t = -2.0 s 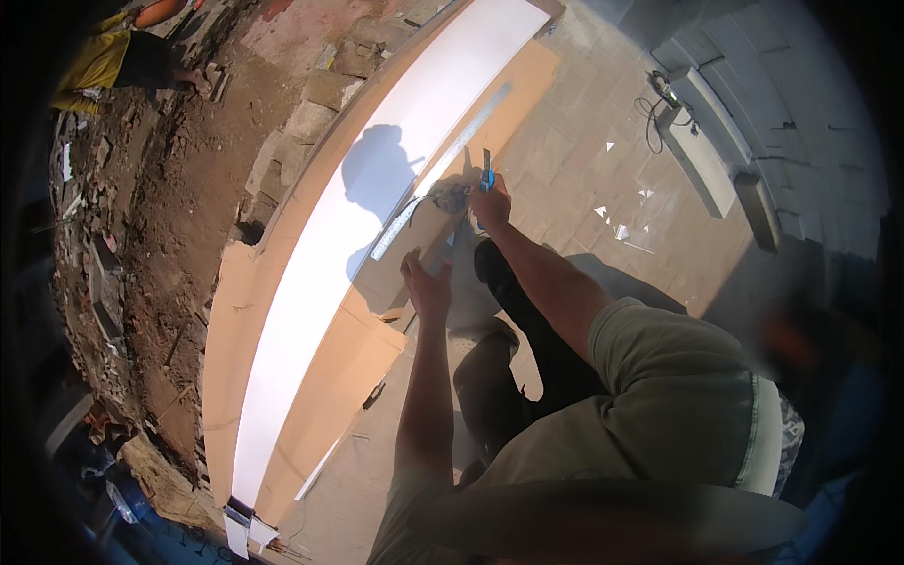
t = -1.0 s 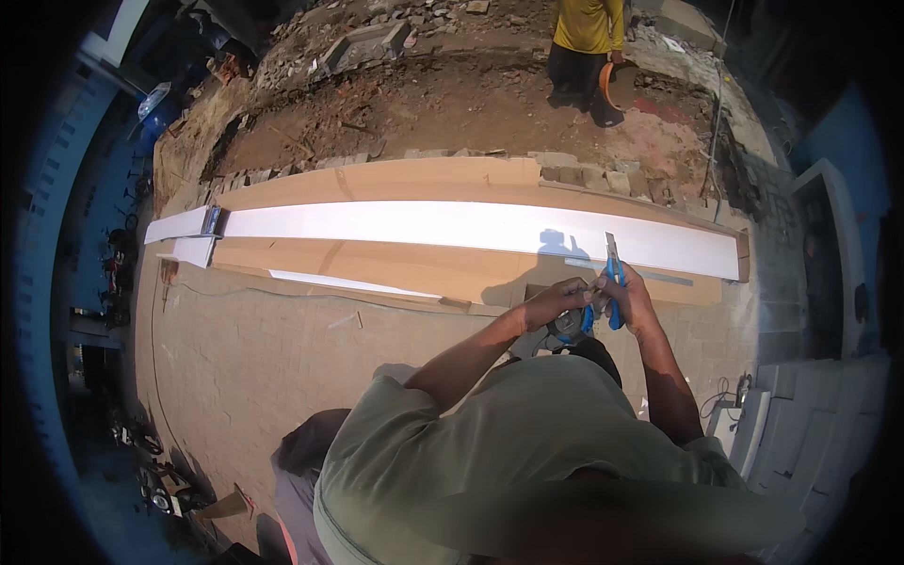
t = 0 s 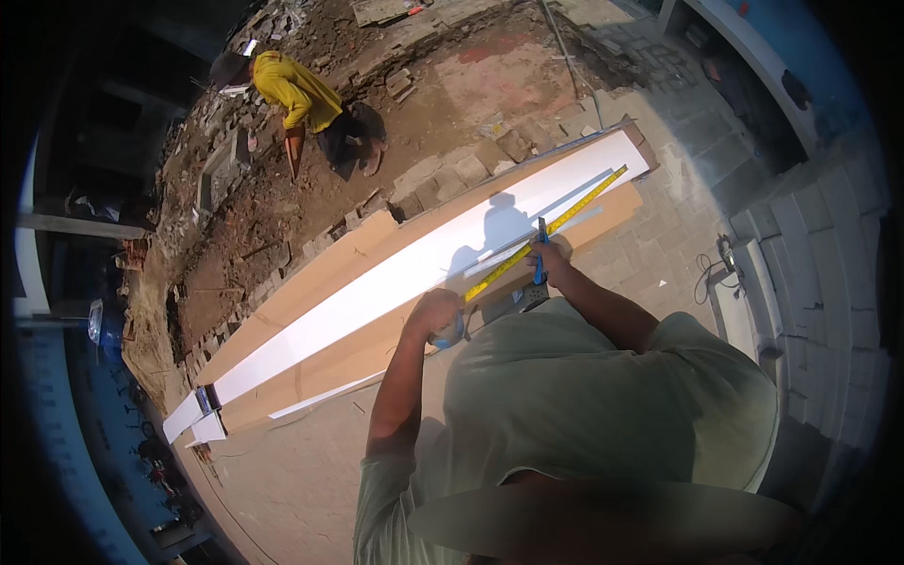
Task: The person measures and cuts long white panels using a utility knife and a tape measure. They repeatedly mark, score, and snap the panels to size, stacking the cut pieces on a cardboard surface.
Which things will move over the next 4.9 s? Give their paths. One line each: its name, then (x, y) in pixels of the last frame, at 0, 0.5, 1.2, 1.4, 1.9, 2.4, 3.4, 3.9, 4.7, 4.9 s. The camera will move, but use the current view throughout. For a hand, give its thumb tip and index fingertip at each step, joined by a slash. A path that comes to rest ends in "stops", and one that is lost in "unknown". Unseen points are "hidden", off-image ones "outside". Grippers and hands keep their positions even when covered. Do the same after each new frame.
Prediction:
blue utility knife: (541, 250) (574, 206) (562, 247) (536, 317) (525, 400) (425, 388) (381, 430) (370, 324) (445, 269) (433, 273)
blue tape measure with yellow tape: (446, 329) (372, 391) (337, 416) (339, 409) (330, 399) (330, 362) (340, 336) (338, 351) (286, 361) (292, 357)
left hand: (457, 312)/(456, 308) (386, 368)/(386, 374) (340, 389)/(338, 391) (342, 387)/(342, 387) (335, 382)/(337, 386) (334, 345)/(338, 346) (343, 322)/(344, 323) (343, 338)/(345, 343) (293, 353)/(293, 353) (298, 346)/(298, 347)
right hand: (533, 238)/(534, 243) (561, 204)/(562, 212) (551, 252)/(553, 257) (528, 320)/(531, 323) (516, 400)/(524, 403) (417, 395)/(424, 394) (374, 428)/(380, 430) (361, 325)/(366, 327) (434, 269)/(440, 269) (423, 274)/(427, 275)

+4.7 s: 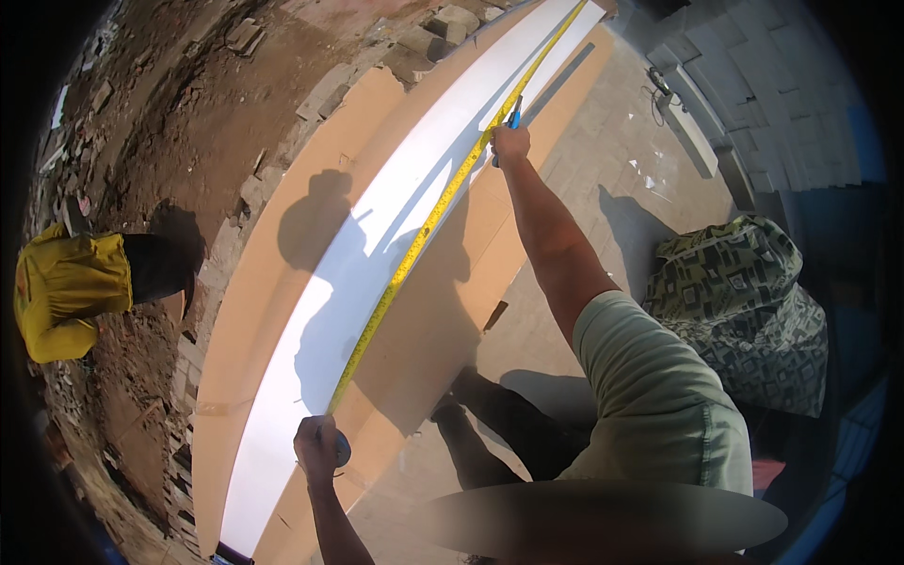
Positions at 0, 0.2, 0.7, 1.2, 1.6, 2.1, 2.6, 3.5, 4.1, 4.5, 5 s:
blue utility knife: (513, 121) (502, 130) (388, 338) (373, 332) (373, 319) (363, 311) (352, 315) (670, 424) (759, 234) (805, 127) hidden
blue tape measure with yellow tape: (336, 448) (327, 433) (331, 393) (314, 406) (303, 429) (302, 430) (302, 430) (451, 353) (602, 259) (662, 192) (703, 140)
left hand: (328, 422)/(327, 424) (322, 405)/(322, 407) (324, 369)/(327, 375) (305, 388)/(303, 389) (292, 408)/(292, 409) (291, 407)/(291, 410) (291, 408)/(291, 410) (525, 357)/(516, 360) (614, 225)/(605, 235) (649, 88)/(643, 99) (683, 30)/(681, 38)
right hand: (493, 129)/(499, 129) (484, 141)/(489, 141) (390, 343)/(385, 326) (377, 338)/(377, 323) (375, 330)/(375, 316) (373, 320)/(359, 298) (368, 329)/(348, 306) (671, 420)/(670, 419) (756, 243)/(755, 243) (802, 120)/(799, 123) unknown

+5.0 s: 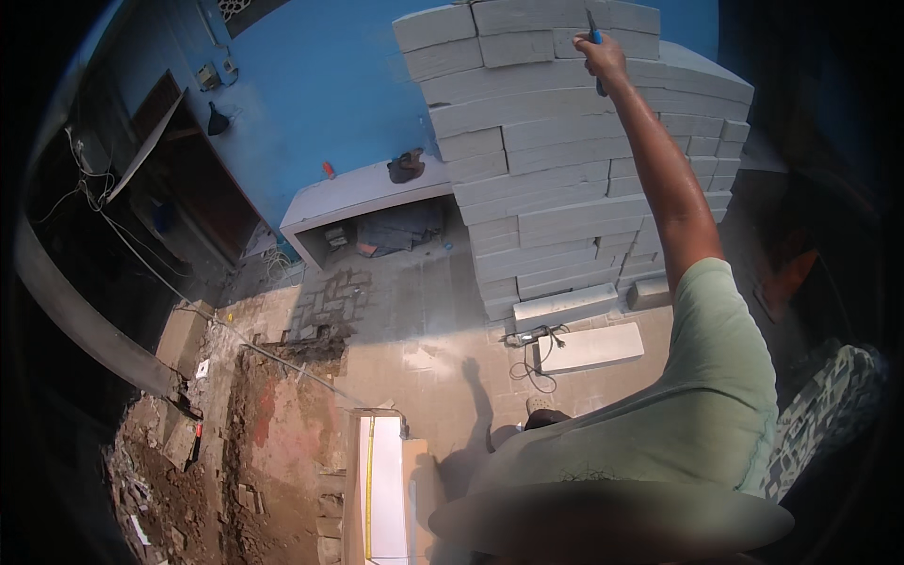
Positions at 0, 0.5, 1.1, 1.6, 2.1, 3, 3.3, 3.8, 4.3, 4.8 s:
blue utility knife: (595, 40) hidden hidden hidden (346, 391) (341, 358) (377, 319) (445, 249) (574, 41) (563, 61)
blue tape measure with yellow tape: outside (506, 526) (499, 516) (500, 534) (523, 520) (530, 542) (517, 549) (486, 557) (496, 554) (507, 550)
square beige board: hidden hidden hidden hidden (326, 465) (317, 431) (355, 394) (398, 314) (501, 16) hidden
left hand: (410, 498)/(420, 499) (490, 536)/(496, 538) (480, 530)/(488, 530) (483, 546)/(490, 545) (508, 535)/(514, 534) (510, 543)/(521, 544) (497, 550)/(509, 548) (475, 530)/(488, 534) (449, 465)/(461, 472) (475, 550)/(491, 550)

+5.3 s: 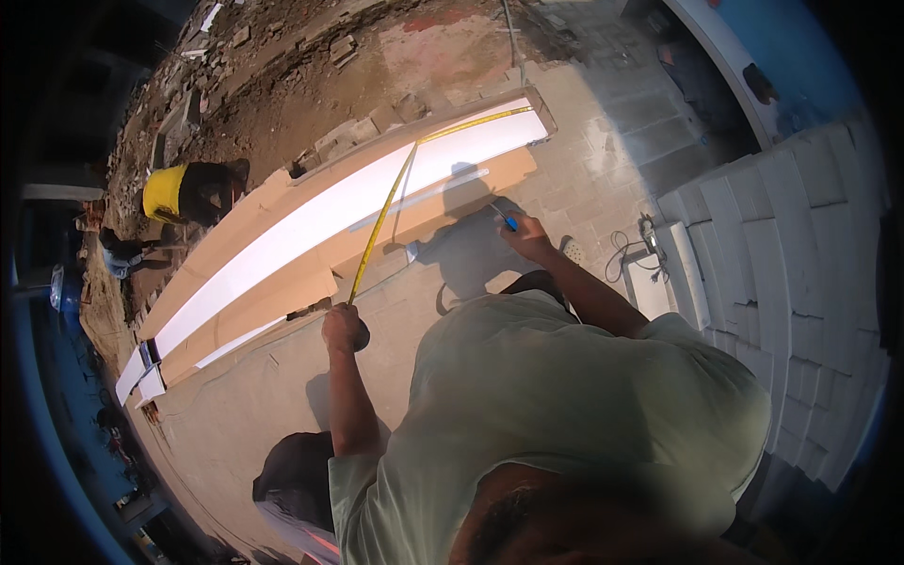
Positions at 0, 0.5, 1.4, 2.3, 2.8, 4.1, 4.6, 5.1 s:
blue utility knife: (508, 222) (420, 191) (206, 279) (201, 342) (216, 326) (245, 271) stops
blue tape measure with yellow tape: (357, 335) (268, 336) (220, 331) (199, 333) (214, 312) (218, 301) stops
left hand: (352, 307)/(349, 310) (277, 315)/(279, 315) (221, 327)/(221, 325) (198, 322)/(202, 322) (213, 300)/(216, 303) (219, 288)/(221, 291) stops
right hand: (506, 225)/(507, 216) (403, 193)/(405, 189) (200, 286)/(203, 275) (199, 348)/(203, 339) (213, 331)/(219, 323) (246, 279)/(246, 266) stops

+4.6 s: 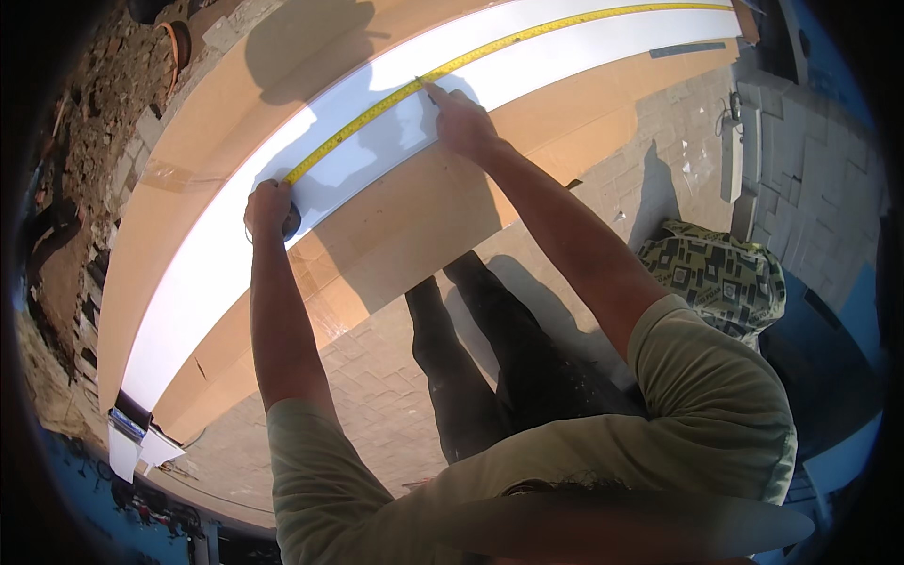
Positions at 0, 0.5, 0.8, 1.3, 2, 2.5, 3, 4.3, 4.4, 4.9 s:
blue utility knife: (431, 93) (431, 91) (430, 89) (567, 190) (636, 291) (491, 418) (378, 295) (346, 266) (335, 276) (521, 187)
blue tape measure with yellow tape: (287, 219) (289, 218) (291, 217) (343, 297) (409, 402) (433, 414) (385, 311) (335, 257) (320, 267) (291, 247)
metal try square: (356, 308) (356, 308) (356, 308) (356, 308) (356, 308) (356, 308) (356, 308) (360, 380) (337, 342) (409, 93)
left hand: (286, 182)/(281, 193) (285, 182)/(280, 190) (286, 180)/(282, 189) (363, 269)/(366, 280) (426, 389)/(419, 381) (405, 416)/(413, 409) (377, 352)/(389, 342) (322, 417)/(327, 410) (286, 379)/(292, 367) (377, 71)/(374, 56)
right hand: (440, 115)/(430, 84) (444, 112)/(430, 81) (441, 103)/(423, 77) (553, 197)/(548, 200) (626, 301)/(620, 299) (489, 438)/(494, 420) (387, 321)/(384, 294) (364, 274)/(336, 253) (354, 277)/(331, 258) (512, 193)/(516, 179)

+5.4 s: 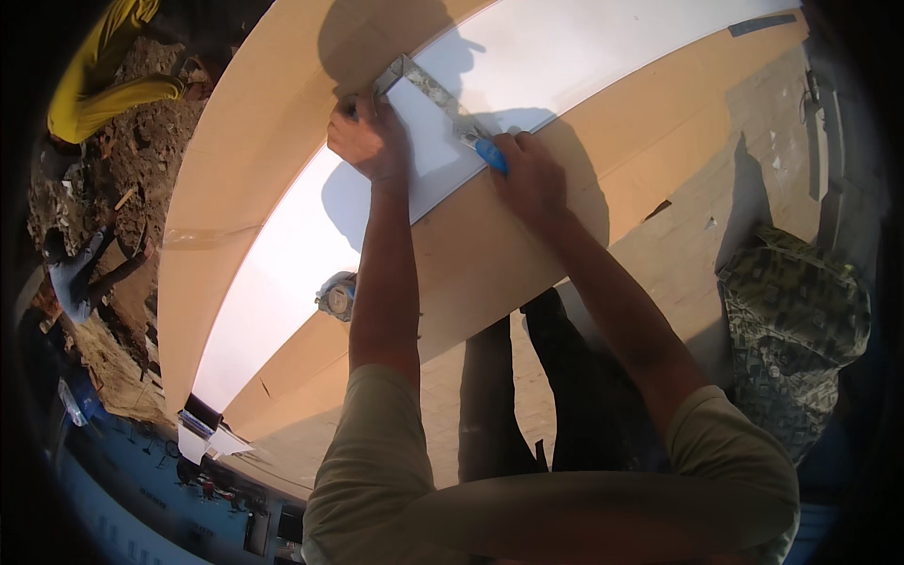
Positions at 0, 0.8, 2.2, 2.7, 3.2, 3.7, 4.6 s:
blue utility knife: (489, 153) (490, 170) (491, 164) (488, 166) (486, 168) (488, 169) (436, 88)
metal try square: (431, 89) (436, 97) (433, 90) (434, 93) (435, 96) (438, 101) (453, 120)
left hand: (383, 104)/(370, 84) (391, 98)/(363, 87) (381, 89)/(349, 89) (383, 93)/(357, 94) (389, 95)/(368, 80) (458, 137)/(417, 84) (467, 141)/(418, 84)
right hand: (497, 167)/(498, 144) (502, 176)/(494, 149) (493, 176)/(493, 147) (493, 177)/(492, 149) (492, 180)/(491, 151) (494, 179)/(495, 149) (455, 105)/(434, 67)

